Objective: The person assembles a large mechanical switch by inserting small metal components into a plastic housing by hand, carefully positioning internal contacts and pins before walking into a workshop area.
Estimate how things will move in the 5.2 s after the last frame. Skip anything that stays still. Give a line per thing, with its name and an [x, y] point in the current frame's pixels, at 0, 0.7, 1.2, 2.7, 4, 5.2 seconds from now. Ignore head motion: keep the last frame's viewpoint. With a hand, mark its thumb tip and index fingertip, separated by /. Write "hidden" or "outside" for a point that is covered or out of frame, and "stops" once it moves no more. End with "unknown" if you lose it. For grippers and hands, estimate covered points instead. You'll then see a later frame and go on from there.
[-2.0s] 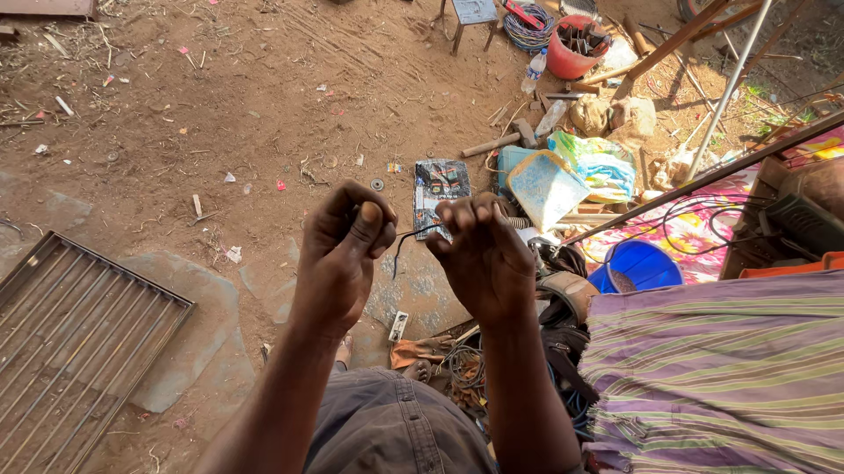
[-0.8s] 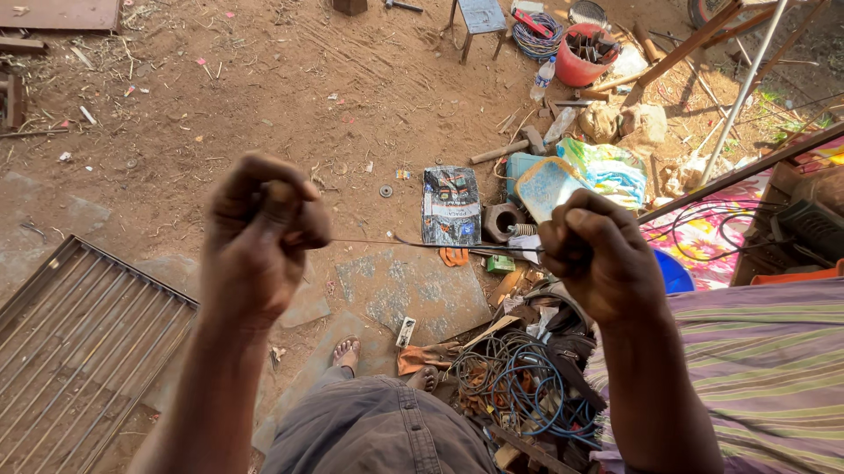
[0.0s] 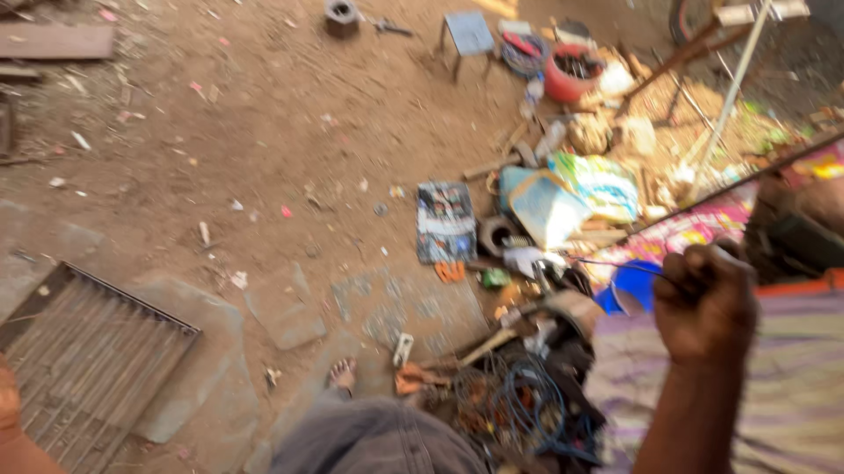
thin copper wire: hidden hidden hidden [459, 238] [432, 264] [434, 309]
black wire insulation sleeve: [620, 266] [418, 268] [407, 281] [427, 257] [419, 302] [322, 254]
left hand: [119, 211]/[135, 221] [448, 199]/[450, 210] [453, 204]/[450, 210] [405, 253]/[404, 230] [423, 256]/[427, 255] [287, 232]/[287, 233]
right hand: [718, 236]/[709, 259] [446, 236]/[426, 236] [440, 246]/[422, 246] [485, 219]/[472, 219] [468, 248]/[456, 251] [467, 298]/[459, 304]

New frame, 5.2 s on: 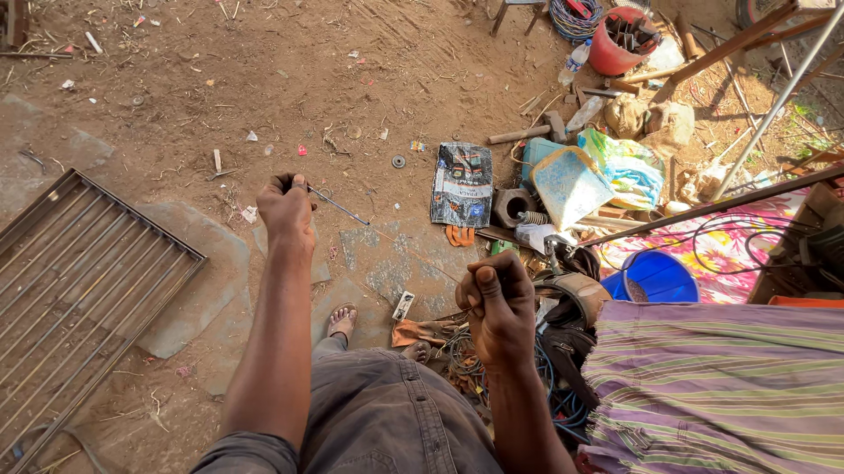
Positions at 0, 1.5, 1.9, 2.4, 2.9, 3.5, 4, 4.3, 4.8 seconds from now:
thin copper wire: [451, 276] [451, 245] [453, 247] [462, 246] [443, 212] [438, 243] [447, 239] [445, 230] [446, 274]
left hand: [301, 176]/[302, 177] [442, 248]/[438, 260] [442, 252]/[430, 253] [447, 241]/[441, 244] [432, 208]/[433, 218] [436, 251]/[434, 248] [468, 215]/[465, 208] [450, 197]/[450, 200] [326, 142]/[325, 153]
right hand: [487, 270]/[478, 275] [500, 225]/[491, 222] [498, 232]/[492, 237] [550, 264]/[537, 250] [471, 245]/[465, 229] [457, 231]/[445, 226] [433, 247]/[425, 252] [439, 250]/[431, 252] [450, 251]/[442, 252]

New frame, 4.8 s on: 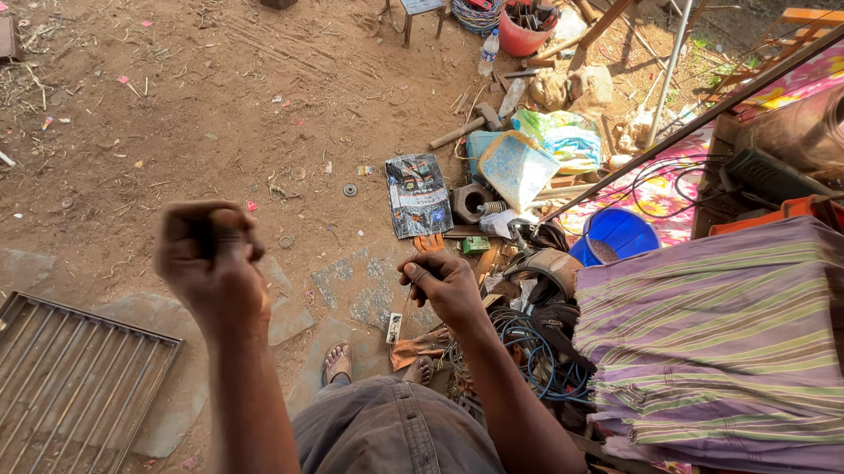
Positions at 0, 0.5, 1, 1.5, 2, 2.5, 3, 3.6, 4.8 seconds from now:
thin copper wire: [409, 290] [395, 276] [383, 281] [383, 280] [381, 285] [392, 271] [393, 272] [411, 268] [416, 246]
left hand: [239, 204]/[241, 215] [388, 254]/[386, 247] [389, 257]/[387, 253] [387, 260]/[385, 260] [378, 244]/[371, 240] [389, 263]/[389, 254] [392, 257]/[393, 254] [400, 255]/[389, 225] [414, 256]/[421, 253]
right hand: [407, 267]/[400, 269] [396, 264]/[389, 266] [387, 274]/[377, 282] [387, 279]/[379, 285] [387, 283]/[378, 290] [396, 282]/[387, 290] [399, 281]/[388, 289] [416, 282]/[410, 293] [420, 252]/[415, 246]

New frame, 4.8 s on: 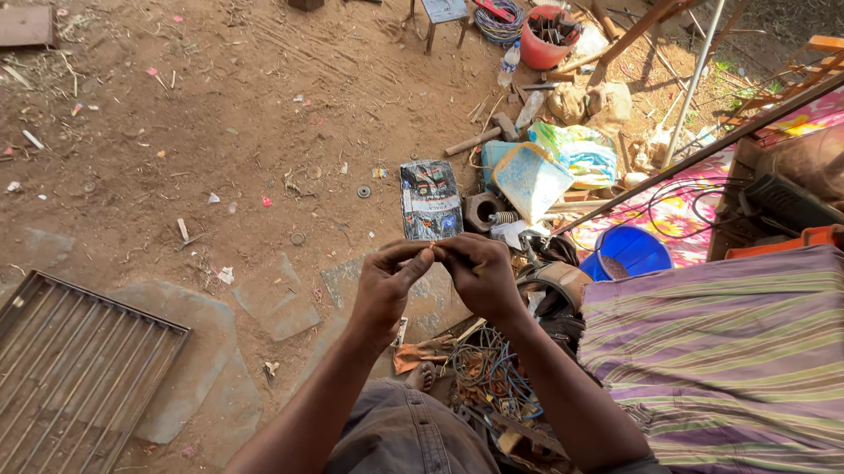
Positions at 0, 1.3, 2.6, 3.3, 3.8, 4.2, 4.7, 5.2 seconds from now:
thin copper wire: [434, 249] [439, 257] [330, 237] [331, 232] [323, 241] [390, 288] [395, 285] [395, 295]
left hand: [431, 258]/[439, 256] [408, 253]/[433, 236] [318, 248]/[316, 250] [311, 245]/[300, 222] [295, 234]/[316, 257] [317, 247]/[320, 242] [330, 255]/[325, 258] [346, 268]/[347, 260]
right hand: [437, 255]/[433, 248] [450, 254]/[444, 268] [346, 242]/[343, 245] [357, 239]/[351, 240] [349, 239]/[342, 234] [362, 250]/[358, 263] [366, 250]/[361, 260] [373, 249]/[370, 265]

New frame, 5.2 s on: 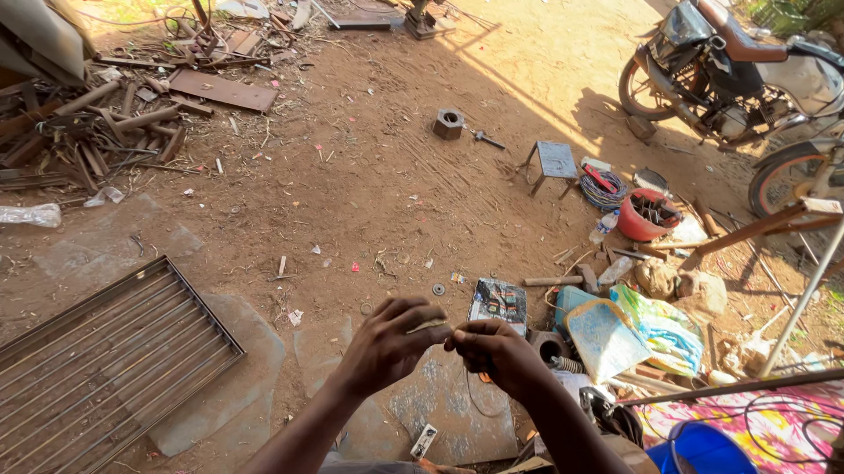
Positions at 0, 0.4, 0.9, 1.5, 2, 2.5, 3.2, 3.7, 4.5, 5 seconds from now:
thin copper wire: [468, 382] [464, 378] [451, 355] [448, 374] [434, 338] [427, 347] [417, 355] [426, 373] [422, 384] [389, 331]
left hand: [438, 340]/[443, 332] [431, 330]/[434, 328] [438, 331]/[446, 337] [426, 344]/[421, 345] [424, 324]/[434, 329] [413, 335]/[419, 335] [400, 352]/[413, 345] [390, 344]/[385, 355] [387, 356]/[379, 359] [389, 343]/[401, 348]
right hand: [459, 334]/[451, 349] [447, 346]/[440, 357] [440, 338]/[440, 342] [435, 355]/[429, 363] [432, 328]/[434, 341] [424, 346]/[419, 353] [405, 341]/[407, 348] [405, 355]/[403, 365] [402, 362]/[396, 366] [397, 351]/[394, 354]

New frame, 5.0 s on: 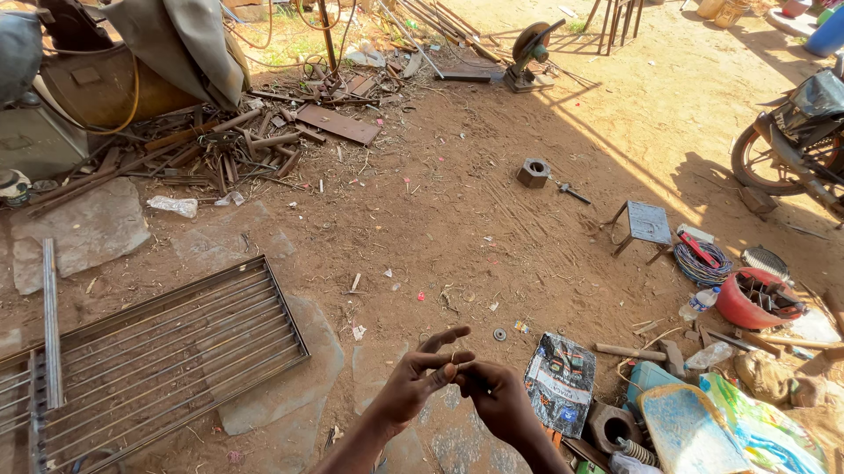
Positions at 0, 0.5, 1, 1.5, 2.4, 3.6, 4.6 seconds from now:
thin copper wire: [456, 358] [459, 365] [438, 377] [439, 389] [448, 378] [463, 389] [424, 364]
left hand: [456, 367]/[466, 375] [460, 375]/[447, 392] [429, 382]/[431, 376] [433, 396]/[436, 387] [436, 370]/[436, 387] [453, 397]/[455, 390] [421, 363]/[432, 360]
right hand: [460, 381]/[457, 384] [466, 374]/[462, 371] [453, 386]/[447, 390] [450, 396]/[446, 399] [462, 381]/[455, 377] [469, 390]/[464, 401] [426, 366]/[426, 362]

